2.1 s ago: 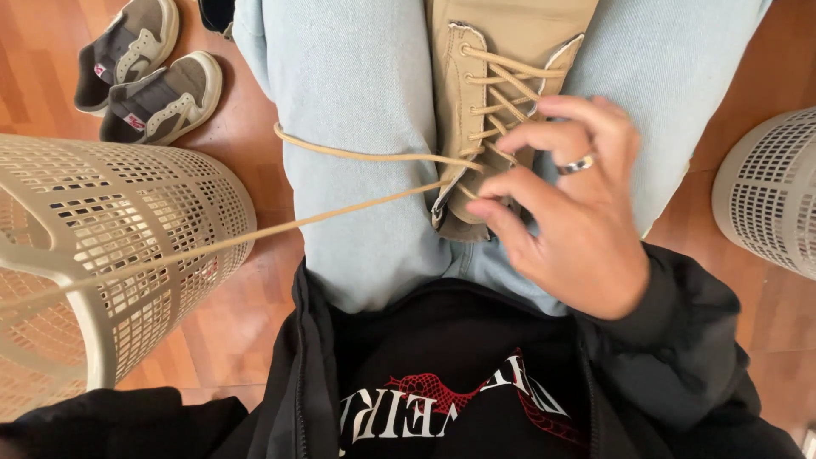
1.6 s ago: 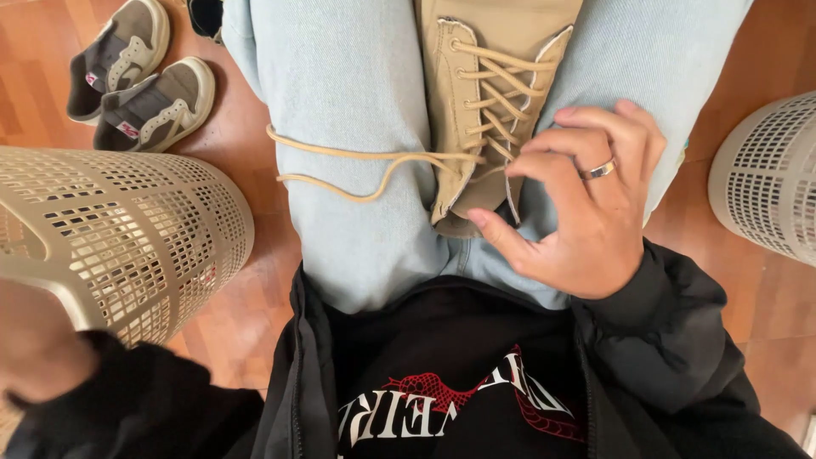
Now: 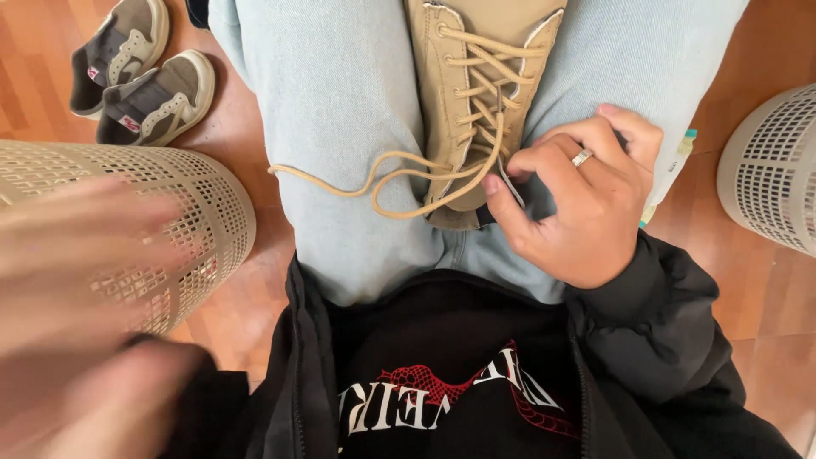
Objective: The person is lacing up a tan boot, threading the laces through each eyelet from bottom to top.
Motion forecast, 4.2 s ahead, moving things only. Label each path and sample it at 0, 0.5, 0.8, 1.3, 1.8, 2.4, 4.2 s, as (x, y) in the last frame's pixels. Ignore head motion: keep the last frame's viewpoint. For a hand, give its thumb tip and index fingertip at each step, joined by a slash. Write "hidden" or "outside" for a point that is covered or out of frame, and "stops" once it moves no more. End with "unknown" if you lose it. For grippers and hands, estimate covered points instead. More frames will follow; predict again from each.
tan bootlace: (479, 143) (480, 132) (490, 117) (479, 135) (481, 134) (479, 133) (483, 142)
left hand: (249, 295)/(239, 245) (503, 141)/(462, 150) (489, 120)/(475, 131) (476, 215)/(479, 195) (471, 190)/(475, 186) (481, 188)/(486, 183) (448, 204)/(482, 168)
right hand: (499, 166)/(516, 175) (510, 158)/(516, 177) (499, 165)/(511, 179) (522, 189)/(521, 186) (523, 187)/(525, 187) (512, 191)/(520, 186) outside/(800, 200)

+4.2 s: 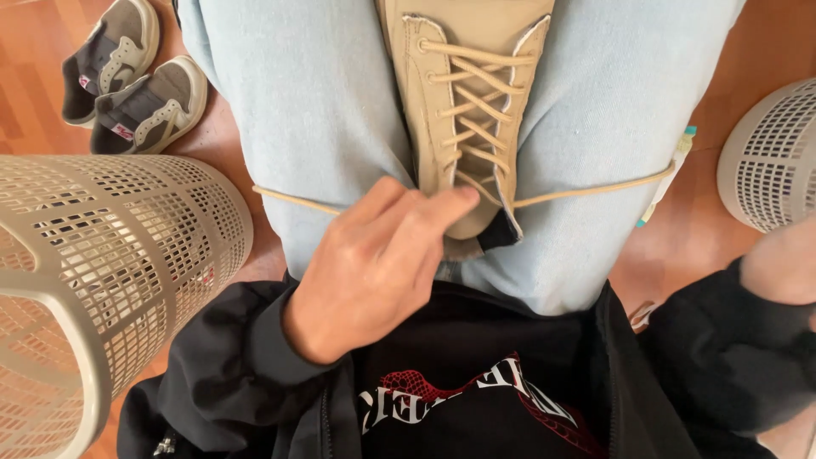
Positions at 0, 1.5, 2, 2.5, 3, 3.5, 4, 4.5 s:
tan boot: (467, 96) (475, 68) (487, 75) (482, 76) (481, 78) (484, 81) (483, 94) (483, 95)
tan bootlace: (478, 147) (492, 144) (498, 148) (502, 143) (500, 135) (502, 121) (502, 150) (498, 153)
left hand: (437, 220)/(468, 187) (457, 117)/(455, 102) (444, 124)/(444, 122) (458, 130)/(472, 128) (459, 138)/(469, 114) (465, 134)/(477, 121) (472, 185)/(490, 184) (459, 162)/(489, 129)
right hand: outside/(799, 205) (505, 114)/(506, 113) (524, 104)/(544, 118) (556, 139)/(525, 135) (545, 151)/(514, 120) (534, 135)/(526, 120) (542, 158)/(518, 171) (571, 152)/(511, 150)

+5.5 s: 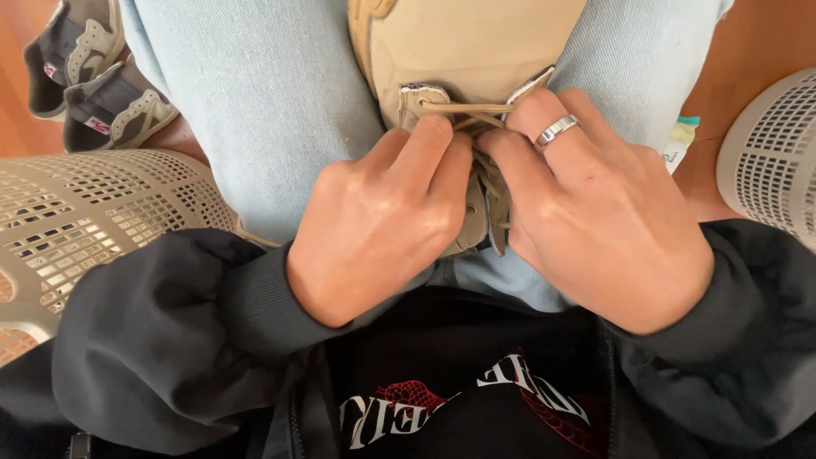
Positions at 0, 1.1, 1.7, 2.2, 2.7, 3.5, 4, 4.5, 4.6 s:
tan bootlace: (477, 138) (480, 157) (488, 165) (475, 157) (474, 161) (473, 150) (474, 142) (469, 153) (469, 153)
left hand: (433, 154)/(446, 144) (431, 154)/(443, 148) (410, 200)/(434, 198) (445, 202)/(443, 174) (438, 172)/(437, 172) (426, 159)/(423, 157) (419, 167)/(467, 154) (447, 159)/(445, 157) (446, 158)/(443, 153)
right hand: (529, 179)/(499, 132) (537, 178)/(530, 180) (523, 203)/(567, 207) (499, 180)/(501, 159) (498, 182)/(508, 182) (524, 164)/(527, 171) (521, 137)/(516, 159) (494, 160)/(496, 162) (497, 156)/(493, 161)

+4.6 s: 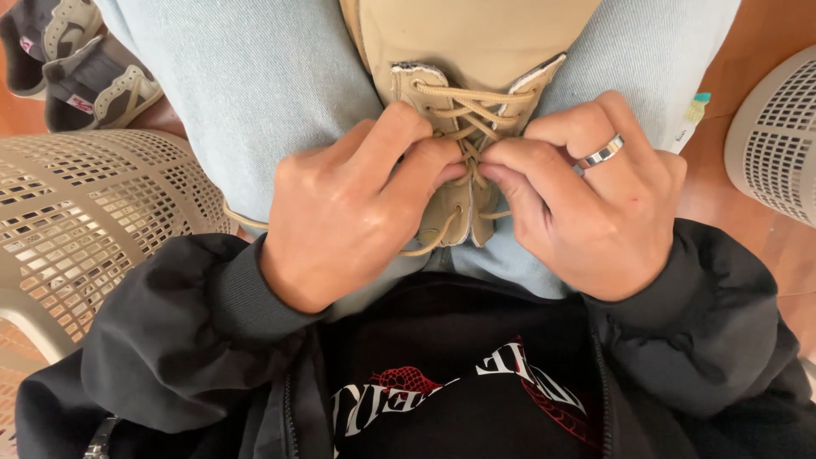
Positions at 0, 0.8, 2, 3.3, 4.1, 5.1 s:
tan boot: (468, 77) (463, 78) (466, 76) (480, 96) (480, 90) (489, 108)
tan bootlace: (471, 143) (467, 142) (470, 144) (482, 172) (485, 167) (484, 175)
left hand: (446, 148)/(442, 144) (439, 145)/(442, 143) (435, 145)/(438, 144) (441, 169)/(449, 175) (454, 186)/(469, 179) (452, 175)/(461, 178)
right hand: (500, 145)/(496, 151) (499, 140)/(485, 142) (506, 160)/(496, 158) (516, 188)/(511, 194) (509, 191)/(508, 203) (510, 196)/(505, 199)

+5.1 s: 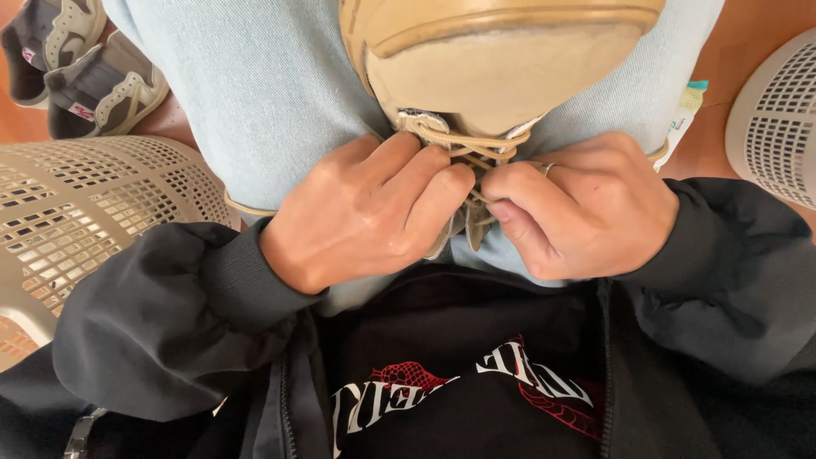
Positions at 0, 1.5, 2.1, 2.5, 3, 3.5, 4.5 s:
left hand: (443, 167)/(451, 169) (417, 197)/(424, 204) (435, 197)/(435, 191) (415, 204)/(419, 199) (414, 191)/(451, 181) (441, 184)/(435, 183) (419, 200)/(431, 197)
right hand: (503, 186)/(498, 189) (567, 214)/(574, 224) (516, 206)/(518, 207) (533, 199)/(533, 207) (526, 171)/(523, 188) (488, 175)/(486, 181) (538, 227)/(534, 230)

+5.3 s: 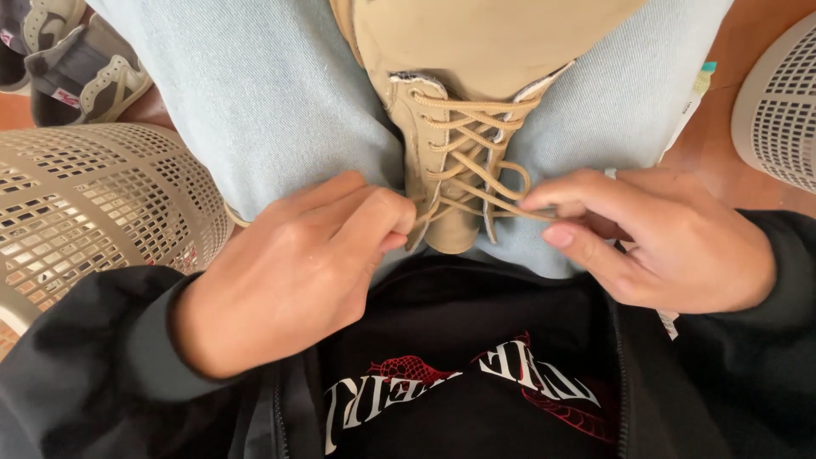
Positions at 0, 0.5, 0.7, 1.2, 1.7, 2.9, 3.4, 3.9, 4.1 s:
tan boot: (469, 82) (466, 83) (466, 84) (479, 86) (469, 80) (471, 77) (477, 74) (470, 65) (470, 65)
tan bootlace: (472, 166) (465, 169) (463, 170) (471, 168) (466, 158) (468, 151) (472, 147) (467, 139) (467, 139)
left hand: (385, 240)/(392, 231) (346, 219)/(358, 226) (300, 240)/(308, 264) (285, 245)/(287, 266) (367, 266)/(327, 196) (10, 274)/(51, 258) outside/(34, 257) (295, 227)/(273, 224) (419, 216)/(395, 170)
right hand: (549, 236)/(528, 204) (543, 210)/(547, 213) (555, 208)/(553, 213) (578, 206)/(585, 226) (532, 208)/(563, 211) (813, 173)/(783, 160) unknown

